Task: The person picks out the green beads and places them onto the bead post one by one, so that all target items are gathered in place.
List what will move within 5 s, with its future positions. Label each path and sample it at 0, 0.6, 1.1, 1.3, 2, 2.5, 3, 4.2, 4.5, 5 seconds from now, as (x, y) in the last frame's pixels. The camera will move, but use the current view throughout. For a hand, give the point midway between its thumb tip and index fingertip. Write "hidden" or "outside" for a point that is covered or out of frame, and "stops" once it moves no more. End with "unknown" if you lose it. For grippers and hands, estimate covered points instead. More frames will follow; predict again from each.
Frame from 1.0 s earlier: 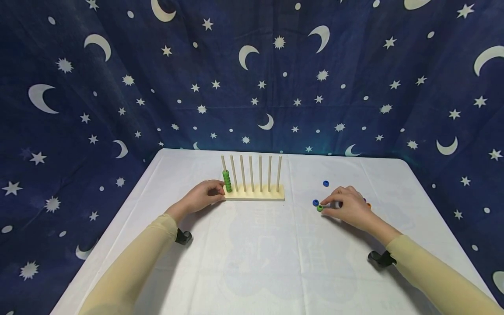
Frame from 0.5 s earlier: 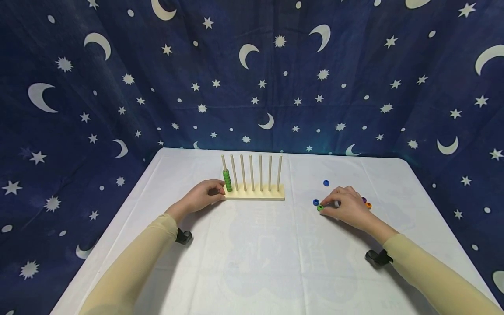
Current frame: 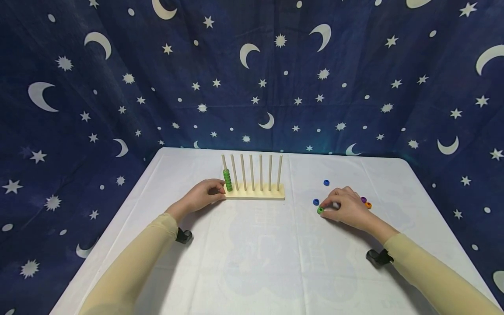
green bead: (320, 211) (320, 210) (317, 189) (314, 183) (292, 160) (281, 153) (260, 151) (224, 152) (222, 153) (221, 155)
right hand: (324, 213) (323, 211) (321, 192) (317, 185) (297, 161) (283, 155) (263, 152) (225, 153) stops

